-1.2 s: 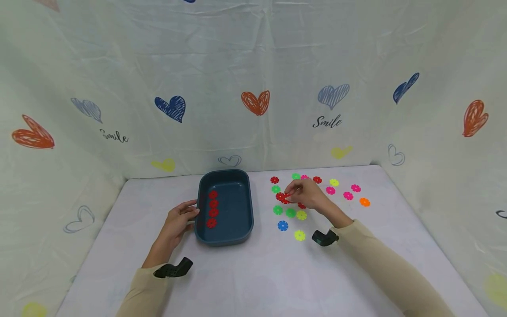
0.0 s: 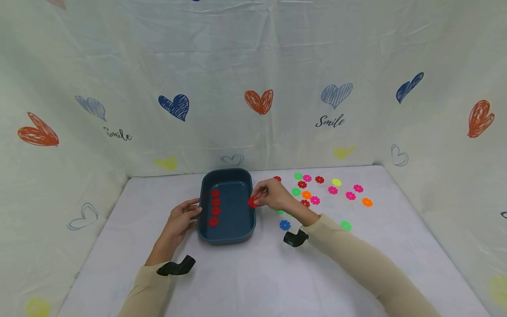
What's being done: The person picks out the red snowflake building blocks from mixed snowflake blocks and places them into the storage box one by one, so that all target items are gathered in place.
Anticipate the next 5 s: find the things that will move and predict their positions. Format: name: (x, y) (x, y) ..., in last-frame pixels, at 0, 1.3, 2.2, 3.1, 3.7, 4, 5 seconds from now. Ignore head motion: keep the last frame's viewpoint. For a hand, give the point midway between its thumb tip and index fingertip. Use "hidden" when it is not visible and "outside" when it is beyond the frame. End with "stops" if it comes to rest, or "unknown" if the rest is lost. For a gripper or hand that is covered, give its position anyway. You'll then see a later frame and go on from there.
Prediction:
red snowflake block: (253, 203) (222, 215) (215, 227) (213, 231) stops
right hand: (251, 202) (219, 216) (211, 227) (210, 231) (211, 230) (213, 226) (265, 205)

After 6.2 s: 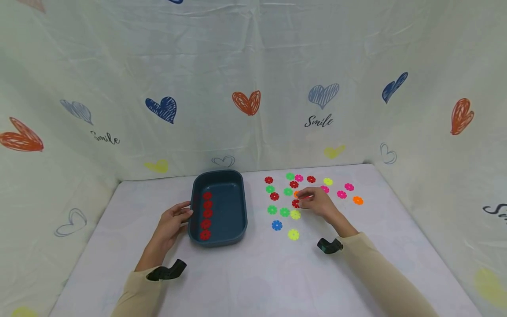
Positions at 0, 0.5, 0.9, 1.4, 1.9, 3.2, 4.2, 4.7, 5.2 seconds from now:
red snowflake block: (296, 203) (296, 203) (296, 203) (295, 203) (296, 203) (294, 199) (270, 188) (251, 189) (234, 190)
right hand: (297, 202) (298, 203) (295, 204) (293, 205) (294, 204) (295, 198) (269, 188) (251, 188) (233, 190)

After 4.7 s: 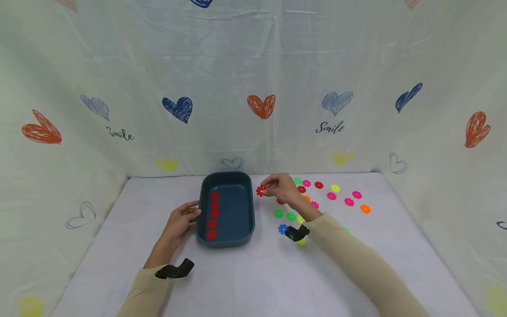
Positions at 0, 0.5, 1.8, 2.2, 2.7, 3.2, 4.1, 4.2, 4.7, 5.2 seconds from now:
red snowflake block: (261, 191) (243, 191) (225, 188) (225, 190) (225, 193) stops
right hand: (260, 191) (242, 191) (224, 188) (223, 190) (224, 192) (225, 193) (241, 186) (247, 186) (272, 191) (281, 197)

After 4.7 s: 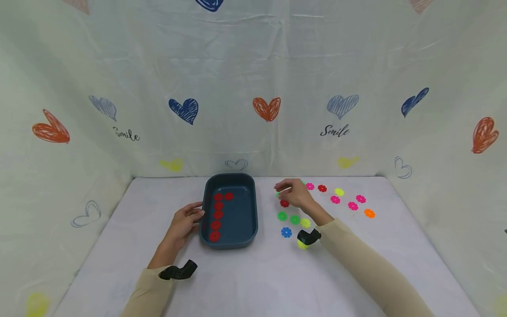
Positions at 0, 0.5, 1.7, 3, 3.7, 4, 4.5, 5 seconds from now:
red snowflake block: (284, 203) (284, 203) (284, 202) (284, 200) (277, 193) (274, 192) (264, 191) (253, 192)
right hand: (275, 193) (284, 199) (281, 204) (284, 199) (277, 193) (273, 191) (264, 190) (251, 191)

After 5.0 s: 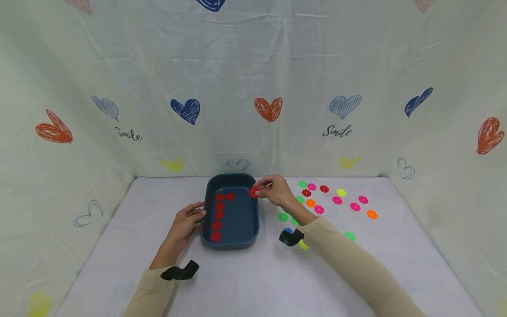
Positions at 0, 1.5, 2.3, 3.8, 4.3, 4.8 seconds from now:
red snowflake block: (254, 192) (232, 194) (229, 196) (228, 203) stops
right hand: (253, 191) (231, 194) (227, 196) (228, 202) (229, 197) (239, 194)

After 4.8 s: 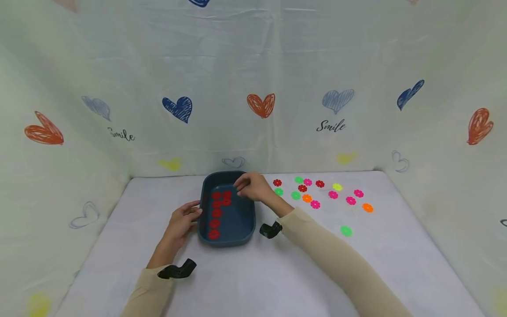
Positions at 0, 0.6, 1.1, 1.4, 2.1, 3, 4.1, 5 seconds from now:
right hand: (234, 192) (263, 192) (288, 190) (301, 187) (308, 187) (301, 186) stops

